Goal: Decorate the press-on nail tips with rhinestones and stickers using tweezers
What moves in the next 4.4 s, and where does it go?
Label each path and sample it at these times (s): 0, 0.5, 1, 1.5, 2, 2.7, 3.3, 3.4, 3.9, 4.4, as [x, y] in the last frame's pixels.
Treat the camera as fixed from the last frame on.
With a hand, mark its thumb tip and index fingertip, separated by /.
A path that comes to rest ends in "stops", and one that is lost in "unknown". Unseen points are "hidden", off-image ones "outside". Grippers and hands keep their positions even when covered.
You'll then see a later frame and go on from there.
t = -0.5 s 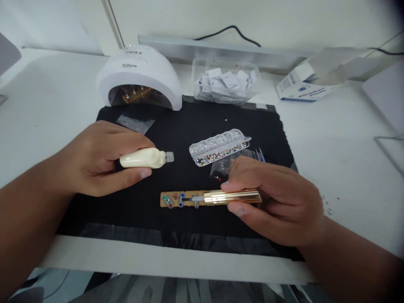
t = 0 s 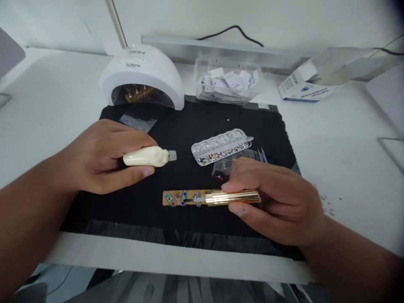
cream gel polish bottle: [150, 157] [149, 155] [149, 156] [150, 156] [150, 154] [138, 154] [147, 167] [148, 172] [138, 142] [141, 147]
gold brush cap: [229, 198] [226, 202] [224, 198] [242, 196] hidden [238, 157] [211, 167] [196, 174] [204, 189] [206, 186]
left hand: [155, 166]/[154, 161] [155, 165]/[153, 159] [156, 165]/[155, 159] [155, 165]/[154, 160] [151, 164]/[150, 161] [142, 167]/[142, 166] [150, 178]/[151, 177] [151, 181]/[156, 179] [142, 152]/[138, 156] [146, 157]/[144, 158]
right hand: [227, 201]/[225, 196] [226, 204]/[221, 199] [224, 201]/[220, 198] [241, 200]/[232, 190] unknown

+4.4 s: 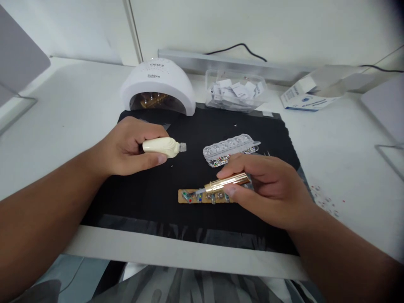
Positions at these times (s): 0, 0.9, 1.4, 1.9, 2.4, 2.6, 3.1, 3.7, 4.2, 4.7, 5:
cream gel polish bottle: [163, 146] [164, 147] [164, 147] [164, 147] [164, 147] [163, 146] [169, 152] [174, 158] [177, 160] [169, 147] [169, 148]
gold brush cap: [224, 183] [227, 182] [232, 183] [225, 184] [232, 177] [233, 170] [238, 162] [241, 155] [232, 155] [222, 180] [227, 177]
left hand: [169, 156]/[165, 157] [169, 157]/[165, 157] [168, 157]/[164, 156] [169, 156]/[163, 156] [169, 157]/[163, 157] [168, 156]/[162, 157] [171, 160]/[171, 158] [176, 168]/[180, 163] [179, 169]/[180, 166] [172, 155]/[171, 155] [172, 156]/[170, 156]
right hand: [223, 183]/[222, 185] [228, 182]/[226, 185] [230, 183]/[226, 184] [226, 184]/[224, 185] [230, 176]/[227, 177] [233, 169]/[231, 171] [236, 163]/[231, 163] [241, 154]/[234, 149] [227, 155]/[222, 151] [221, 179]/[216, 179] [224, 175]/[220, 174]

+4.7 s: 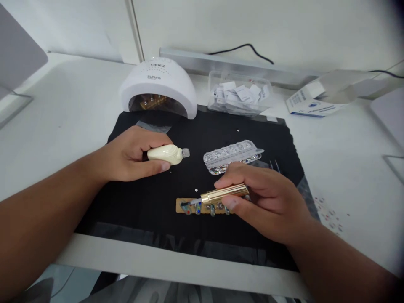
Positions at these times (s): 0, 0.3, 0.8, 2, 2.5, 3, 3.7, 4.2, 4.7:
cream gel polish bottle: [168, 154] [168, 156] [168, 154] [167, 155] [168, 155] [168, 160] [176, 169] [179, 173] [169, 155]
gold brush cap: [222, 194] [228, 189] [228, 190] [235, 196] [227, 200] [260, 167] [252, 167] [219, 171] [226, 195]
left hand: [170, 163]/[169, 163] [170, 164]/[168, 163] [171, 165]/[170, 162] [171, 166]/[168, 162] [171, 166]/[169, 162] [170, 169]/[169, 166] [176, 179]/[182, 174] [180, 180]/[181, 177] [171, 165]/[169, 162]
right hand: [221, 192]/[215, 192] [225, 187]/[220, 187] [226, 190]/[222, 190] [232, 197]/[227, 196] [226, 197]/[221, 199] [255, 167]/[256, 159] [249, 166]/[244, 160] [215, 172]/[212, 169] [222, 195]/[220, 194]

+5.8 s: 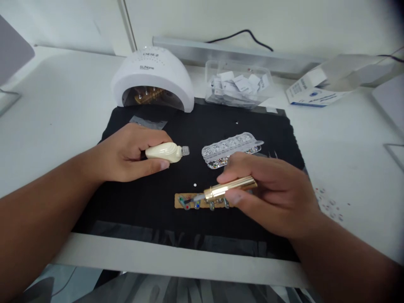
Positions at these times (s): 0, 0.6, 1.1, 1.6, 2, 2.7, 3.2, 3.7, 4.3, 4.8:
cream gel polish bottle: [167, 152] [167, 153] [165, 154] [167, 152] [172, 146] [180, 160] [183, 161] [192, 160] stops
gold brush cap: [227, 189] [221, 208] [223, 210] [290, 169] [286, 148] [257, 152] [221, 158] [229, 151] [211, 152] [201, 149]
left hand: [170, 162]/[167, 159] [171, 163]/[167, 161] [170, 164]/[171, 161] [169, 162]/[169, 156] [170, 156]/[172, 149] [177, 166]/[181, 162] [182, 169]/[186, 161] [193, 165]/[195, 158] [190, 165]/[183, 162] [184, 171]/[180, 162]
right hand: [222, 185]/[219, 185] [216, 207]/[217, 210] [219, 206]/[217, 209] [282, 162]/[273, 159] [267, 144]/[265, 142] [244, 151]/[242, 148] [208, 158]/[204, 154] [211, 155]/[212, 144] [201, 155]/[198, 150] [245, 144]/[245, 120]

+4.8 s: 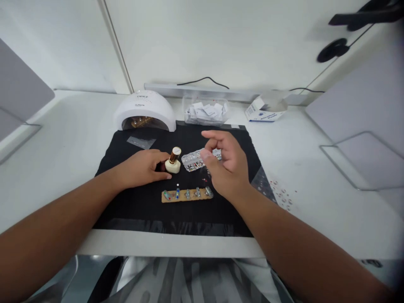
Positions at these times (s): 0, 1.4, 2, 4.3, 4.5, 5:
wooden holder with blue jeweled nail tips: [187, 195] [106, 187] [126, 143] hidden hidden [153, 126]
wooden holder with pink nail tips: [140, 122] [140, 122] [140, 122] [144, 136] [141, 136] [118, 159]
left hand: [170, 175]/[168, 169] [94, 198]/[92, 195] [113, 153]/[108, 145] [135, 134]/[128, 128] [133, 139]/[126, 134] [106, 175]/[99, 172]
right hand: [201, 150]/[199, 137] [235, 155]/[241, 175] [226, 160]/[238, 179] [220, 154]/[232, 173] stops

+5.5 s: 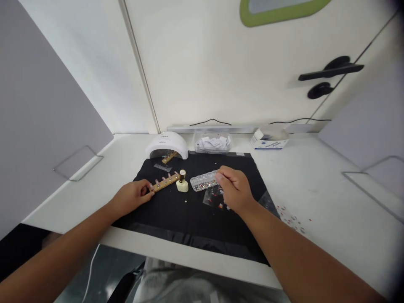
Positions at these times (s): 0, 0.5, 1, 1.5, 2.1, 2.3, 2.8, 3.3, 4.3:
left hand: [151, 194]/[149, 191] [159, 167]/[157, 164] [158, 165]/[154, 161] unknown

